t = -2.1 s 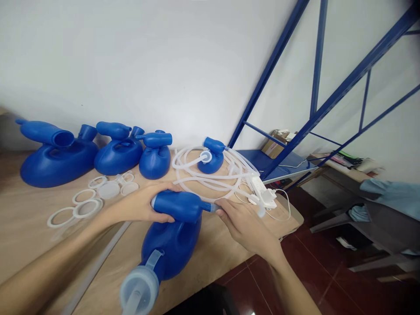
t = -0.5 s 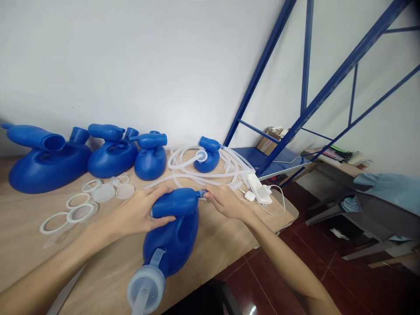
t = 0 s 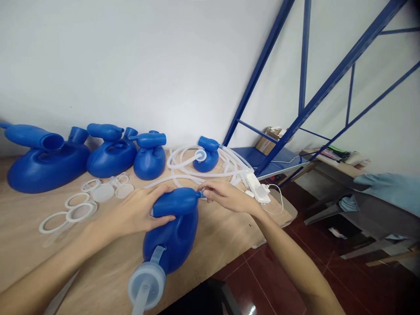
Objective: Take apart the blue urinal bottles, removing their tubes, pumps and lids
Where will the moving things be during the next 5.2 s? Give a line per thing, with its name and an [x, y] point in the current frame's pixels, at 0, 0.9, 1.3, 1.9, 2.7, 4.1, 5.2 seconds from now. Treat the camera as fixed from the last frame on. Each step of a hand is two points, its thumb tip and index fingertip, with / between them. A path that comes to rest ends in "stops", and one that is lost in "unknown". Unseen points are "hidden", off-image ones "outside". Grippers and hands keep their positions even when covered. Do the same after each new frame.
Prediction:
blue urinal bottle: [171, 241] [171, 241] [171, 241] [171, 241] [171, 241] [165, 239] [172, 219]
white corrugated hose: [64, 291] [62, 293] [60, 294] [59, 295] [60, 295] [100, 260] [100, 260]
left hand: [172, 212]/[173, 192] [172, 212]/[173, 191] [172, 212]/[174, 191] [172, 212]/[174, 191] [173, 212]/[175, 190] [78, 217]/[81, 208] [56, 213]/[47, 204]
right hand: [200, 192]/[199, 197] [209, 205]/[202, 187] [205, 198]/[201, 189] [204, 199]/[205, 183] [204, 197]/[203, 190] [175, 284]/[173, 249] [197, 208]/[192, 192]

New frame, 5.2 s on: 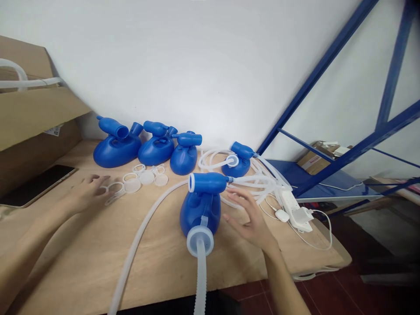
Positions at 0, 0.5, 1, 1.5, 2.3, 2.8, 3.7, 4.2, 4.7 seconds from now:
blue urinal bottle: [200, 215] [200, 215] [200, 215] [200, 215] [200, 215] [200, 215] [200, 215] [196, 215] [194, 207]
blue pump attachment: [209, 183] [204, 182] [204, 179] [205, 179] [205, 178] [203, 176] [202, 178] [203, 175] [205, 172]
translucent lid with strap: [115, 190] [144, 179] [184, 182] [188, 180] [192, 176] [191, 174] [188, 180] [189, 173] [191, 166]
left hand: [116, 184]/[111, 177] [146, 185]/[150, 168] [190, 188]/[196, 158] [191, 200]/[206, 190] [195, 193]/[207, 183] [194, 173]/[192, 150] [197, 163]/[191, 182] [194, 197]/[185, 193] [197, 184]/[191, 183]
right hand: [226, 212]/[226, 194] [201, 196]/[198, 175] [199, 192]/[198, 174] [201, 194]/[195, 177] [200, 191]/[197, 174] [196, 188]/[196, 170] [195, 190]/[196, 170] [194, 185]/[200, 171] [199, 193]/[201, 164]

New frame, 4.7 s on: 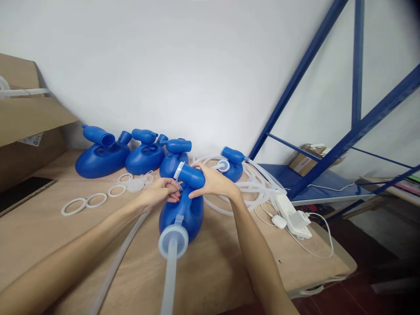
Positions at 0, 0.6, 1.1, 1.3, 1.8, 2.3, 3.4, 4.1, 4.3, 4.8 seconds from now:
blue pump attachment: [193, 176] [180, 177] [191, 163] [197, 162] [196, 161] [194, 161] [194, 159] [196, 160] [197, 161] [196, 164]
translucent lid with strap: [178, 171] [167, 172] [175, 152] [180, 148] [178, 146] [177, 146] [179, 142] [181, 142] [183, 142] [179, 145]
left hand: [186, 189]/[179, 189] [179, 194]/[172, 192] [175, 165]/[169, 168] [178, 165]/[171, 168] [169, 160]/[164, 161] [168, 158]/[163, 160] [166, 161]/[165, 160] [167, 164]/[163, 159] [167, 167]/[163, 161] [170, 171]/[163, 166]
right hand: [187, 198]/[190, 169] [181, 192]/[182, 149] [190, 179]/[188, 147] [193, 179]/[195, 142] [193, 177]/[193, 139] [190, 178]/[192, 139] [189, 176]/[193, 137] [186, 179]/[195, 138] [186, 183]/[194, 140] [184, 185]/[192, 142]

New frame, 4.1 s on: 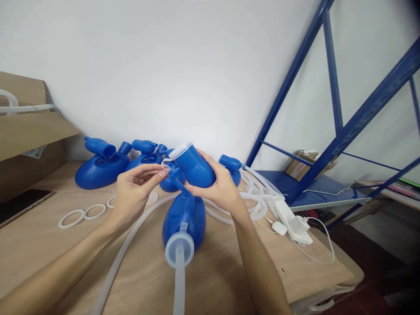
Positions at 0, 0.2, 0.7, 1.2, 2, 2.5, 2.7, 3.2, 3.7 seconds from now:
blue urinal bottle: [184, 220] [184, 220] [184, 220] [184, 220] [184, 220] [187, 227] [189, 231] [189, 231] [184, 234]
blue pump attachment: [195, 167] [196, 168] [196, 171] [193, 170] [174, 179] [178, 187] [178, 191] [179, 194] [196, 192]
translucent lid with strap: [180, 151] [182, 150] [179, 154] [172, 158] [154, 175] [159, 185] [158, 188] [157, 191] [171, 196]
left hand: [168, 172]/[164, 167] [168, 174]/[164, 169] [171, 177]/[164, 174] [173, 179]/[166, 178] [170, 186]/[166, 168] [175, 196]/[167, 184] [174, 199]/[166, 186] [173, 207]/[173, 191] [188, 215]/[187, 194]
right hand: [186, 186]/[193, 147] [186, 189]/[193, 148] [184, 191]/[191, 151] [190, 187]/[190, 149] [190, 211]/[182, 167] [196, 205]/[187, 175] [199, 208]/[190, 171] [198, 230]/[199, 201] [197, 232]/[195, 209]

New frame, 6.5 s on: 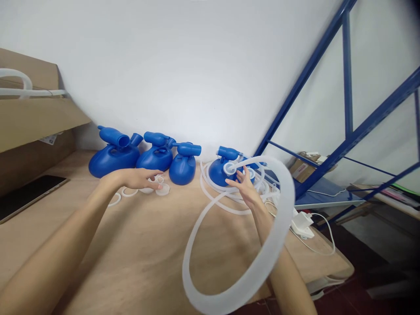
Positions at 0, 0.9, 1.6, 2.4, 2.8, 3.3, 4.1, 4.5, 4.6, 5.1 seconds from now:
blue urinal bottle: [182, 170] [184, 173] [189, 197] [192, 200] [191, 202] [190, 204] [199, 211] stops
blue pump attachment: [188, 150] [188, 150] [203, 171] [199, 169] [198, 171] [200, 171] [203, 175] [199, 174] stops
small white ring insert: [159, 179] [159, 179] hidden hidden [177, 168] [184, 170] [194, 179] [183, 174] stops
translucent lid with strap: [163, 189] [163, 189] [163, 189] [163, 189] [163, 189] [163, 189] [163, 189] [163, 189] [163, 189] [168, 172]
left hand: [164, 187]/[165, 172] [151, 192]/[151, 183] [162, 189]/[161, 184] unknown
right hand: [228, 180]/[238, 169] [179, 170]/[182, 166] [205, 188]/[207, 186] [202, 177]/[202, 161] [206, 170]/[204, 161] [204, 169]/[201, 165] [207, 168]/[200, 170] [205, 170]/[203, 170] [205, 169]/[202, 167] [204, 170]/[202, 161]

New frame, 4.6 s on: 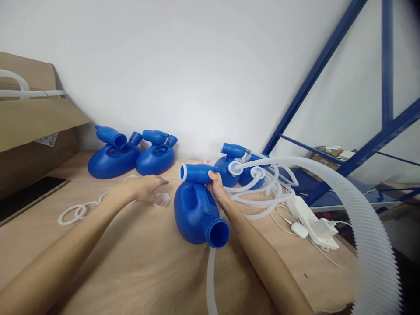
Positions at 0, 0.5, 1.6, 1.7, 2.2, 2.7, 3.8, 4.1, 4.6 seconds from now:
translucent lid with strap: [162, 199] [159, 174] [182, 171] [182, 172] [178, 177] [177, 178] [179, 174] stops
left hand: [163, 204]/[170, 182] [159, 182]/[162, 170] [186, 169]/[182, 161] [187, 170]/[186, 165] [186, 165]/[185, 174] [187, 184]/[182, 165] unknown
right hand: [206, 169]/[203, 166] [204, 169]/[203, 160] [204, 172]/[206, 166] [203, 173]/[207, 165] [202, 175]/[205, 161] [202, 174]/[204, 166] [199, 176]/[202, 168] [200, 174]/[202, 168] [202, 174]/[203, 168]

